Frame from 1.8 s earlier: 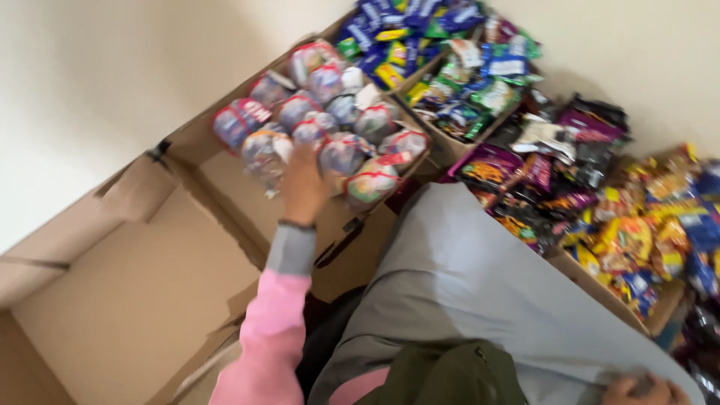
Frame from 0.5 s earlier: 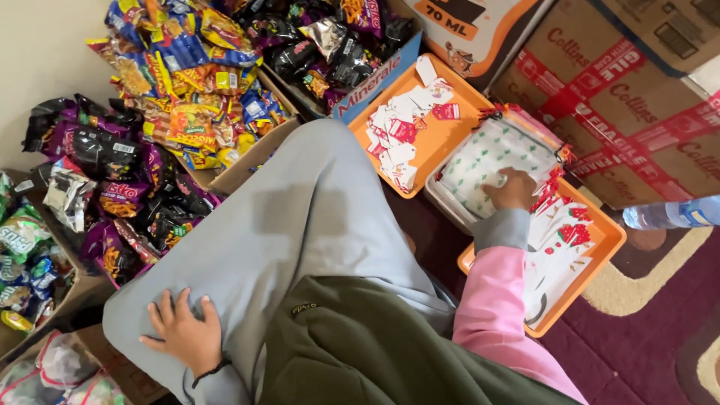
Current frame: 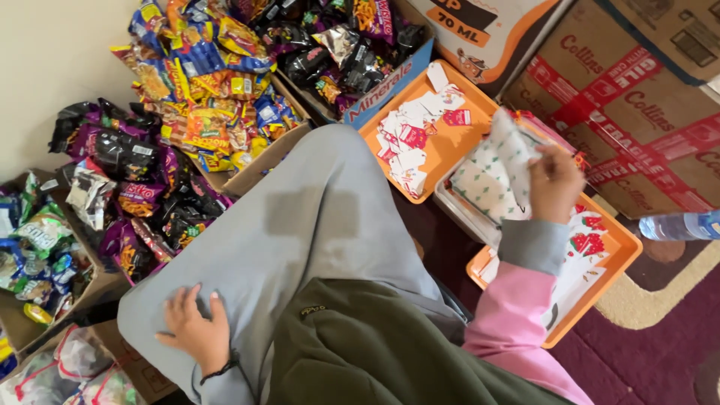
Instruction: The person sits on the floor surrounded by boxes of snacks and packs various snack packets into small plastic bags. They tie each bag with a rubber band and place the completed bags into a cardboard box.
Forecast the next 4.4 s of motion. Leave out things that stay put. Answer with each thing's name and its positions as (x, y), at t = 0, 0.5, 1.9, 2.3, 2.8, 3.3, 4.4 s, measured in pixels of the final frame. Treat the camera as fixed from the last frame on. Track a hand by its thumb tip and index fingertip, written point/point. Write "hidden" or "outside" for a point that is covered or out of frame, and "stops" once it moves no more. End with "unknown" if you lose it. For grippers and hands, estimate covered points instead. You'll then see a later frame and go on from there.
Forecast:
cactus-print drawstring bag: (509, 163) (364, 194) (248, 235) (292, 208) (301, 168) (300, 175) (270, 144)
left hand: (211, 297)/(201, 290) (314, 238)/(306, 208) (255, 250)/(241, 226) (289, 213)/(278, 211) (282, 197)/(258, 172) (244, 189)/(242, 172) (248, 164)/(244, 165)
right hand: (536, 162)/(538, 150) (402, 182)/(402, 173) (325, 206)/(323, 201) (336, 204)/(330, 199) (343, 170)/(339, 167) (355, 161)/(352, 159) (387, 65)/(394, 55)

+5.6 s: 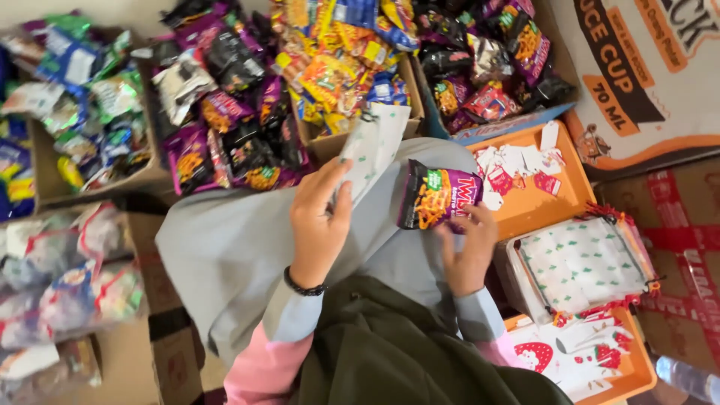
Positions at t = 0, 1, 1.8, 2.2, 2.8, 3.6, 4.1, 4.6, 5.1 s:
cactus-print drawstring bag: (369, 152) (390, 171) (381, 171) (392, 186) (396, 201) (386, 221) (388, 228) (378, 222) (312, 184)
purple Twistko snack packet: (441, 198) (469, 220) (442, 217) (413, 198) (405, 194) (382, 225) (388, 227) (366, 219) (313, 191)
left hand: (349, 183)/(351, 163) (401, 235)/(419, 206) (405, 239)/(425, 214) (418, 249)/(435, 225) (392, 241)/(398, 229) (356, 210)/(337, 191) (318, 209)/(330, 206) (344, 226)/(316, 192) (347, 221)/(337, 201)
right hand: (441, 225)/(454, 219) (484, 223)/(490, 221) (434, 222)/(452, 198) (422, 215)/(431, 204) (421, 225)/(429, 204) (392, 230)/(395, 216) (402, 224)/(413, 202) (385, 215)/(395, 192) (346, 195)/(350, 174)

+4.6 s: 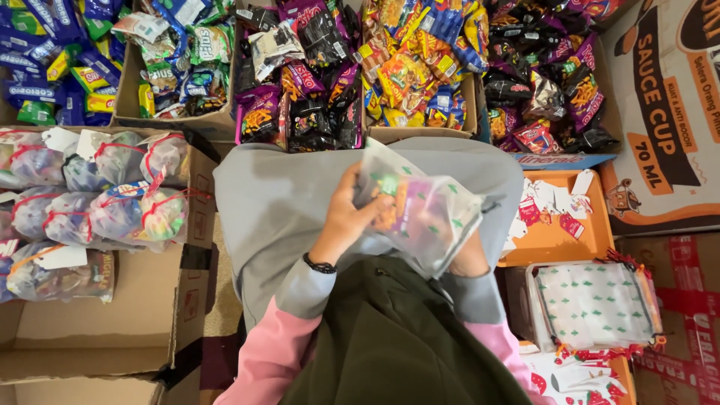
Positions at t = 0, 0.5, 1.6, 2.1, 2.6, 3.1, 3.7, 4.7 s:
cactus-print drawstring bag: (419, 207) (369, 157) (328, 125) (334, 127) (309, 138) (328, 160) (339, 144) (326, 137)
purple Twistko snack packet: (405, 205) (368, 164) (322, 134) (331, 124) (308, 143) (319, 160) (328, 143) hidden
yellow-orange snack packet: (403, 77) (403, 77) (408, 85) (443, 91) (389, 179) (353, 185) (349, 152) (311, 135)
left hand: (392, 199)/(372, 165) (402, 191)/(401, 169) (300, 136)/(325, 107) (316, 144)/(323, 91) (370, 166)/(385, 144) (302, 134)/(247, 106) (331, 155)/(278, 108) (300, 152)/(267, 131)
right hand: (424, 204)/(437, 186) (390, 181)/(397, 162) (406, 98)/(399, 108) (457, 108)/(461, 75) (384, 185)/(380, 173) (365, 187)/(368, 175) (364, 166)/(369, 148) (327, 169)/(331, 139)

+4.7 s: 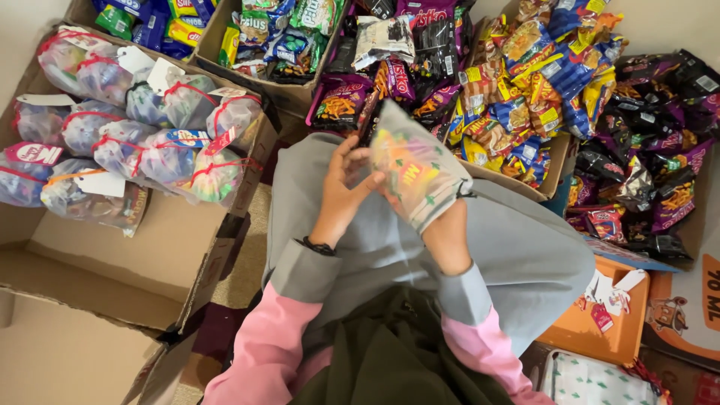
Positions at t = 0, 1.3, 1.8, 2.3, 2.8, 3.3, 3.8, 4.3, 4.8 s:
cactus-print drawstring bag: (416, 169) (396, 160) (405, 133) (406, 133) (415, 171) (406, 201) (421, 177) (400, 196) (381, 212)
purple Twistko snack packet: hidden (395, 162) (407, 135) (406, 135) hidden hidden hidden hidden hidden
yellow-orange snack packet: (412, 171) (377, 168) (389, 136) (389, 136) hidden hidden hidden hidden hidden
blue Garuda Pilus packet: hidden hidden (288, 51) (281, 48) (383, 174) (403, 208) (397, 207) (390, 204) (381, 212)
left hand: (383, 175)/(353, 137) (348, 131)/(331, 115) (298, 76)/(281, 43) (281, 57)/(282, 59) (372, 188)/(364, 147) (393, 225)/(384, 185) (381, 213)/(395, 187) (377, 207)/(368, 178) (387, 238)/(398, 225)
right hand: (407, 204)/(422, 174) (421, 147)/(416, 157) (444, 119)/(439, 124) (449, 124)/(445, 126) (449, 155)/(444, 162) (445, 181)/(432, 192) (433, 195)/(423, 207) (413, 197)/(413, 186) (412, 181)/(406, 179)

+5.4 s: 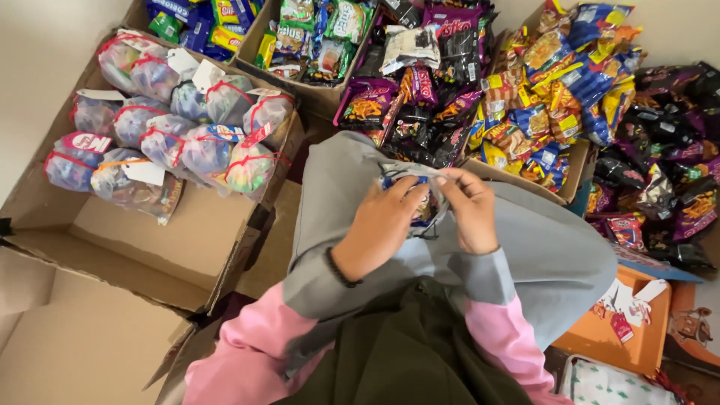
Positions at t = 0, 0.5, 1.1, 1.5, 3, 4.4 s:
cactus-print drawstring bag: (412, 196) (414, 195) (414, 193) (414, 195) (410, 132) (429, 265)
blue Garuda Pilus packet: (412, 198) (414, 194) (412, 193) (408, 196) (403, 132) hidden
dark blue wafer packet: hidden hidden hidden hidden outside (439, 270)
left hand: (412, 209)/(426, 189) (394, 222)/(392, 219) (397, 220)/(392, 232) (394, 211)/(391, 219) (241, 13)/(244, 8) (444, 267)/(438, 257)
right hand: (439, 178)/(439, 170) (446, 174)/(454, 156) (406, 211)/(399, 200) (434, 191)/(453, 168) (448, 122)/(442, 139) (458, 238)/(451, 245)

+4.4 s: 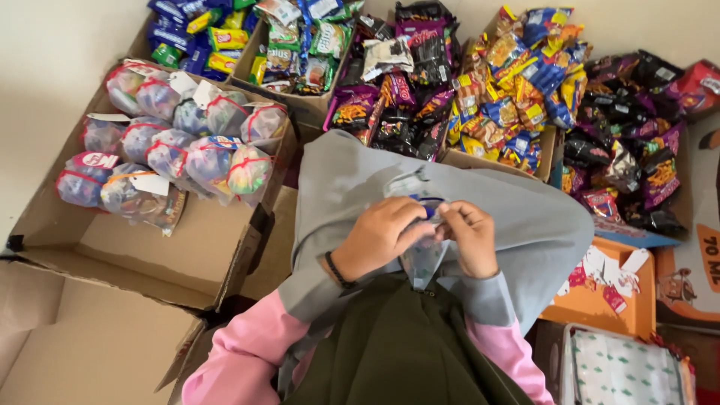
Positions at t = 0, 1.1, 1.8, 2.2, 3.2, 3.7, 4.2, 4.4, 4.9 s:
cactus-print drawstring bag: (419, 231) (452, 241) (490, 228) (482, 227) (443, 203) (425, 205) (477, 211) (469, 212) (494, 214)
dark blue wafer packet: (423, 209) (455, 233) (493, 218) (487, 214) (444, 183) (427, 184) hidden hidden hidden
left hand: (431, 224)/(425, 217) (453, 268)/(446, 259) (454, 218)/(462, 187) (449, 210)/(448, 202) (400, 158)/(401, 164) (379, 152)/(380, 155) (473, 193)/(484, 190) (510, 242)/(523, 237) (518, 250)/(520, 253)
right hand: (443, 207)/(438, 215) (449, 204)/(447, 202) (544, 220)/(542, 216) (560, 229)/(553, 223) (532, 228)/(538, 216) (471, 200)/(470, 194) (526, 246)/(526, 241) (546, 254)/(548, 249) (562, 273)/(570, 279)

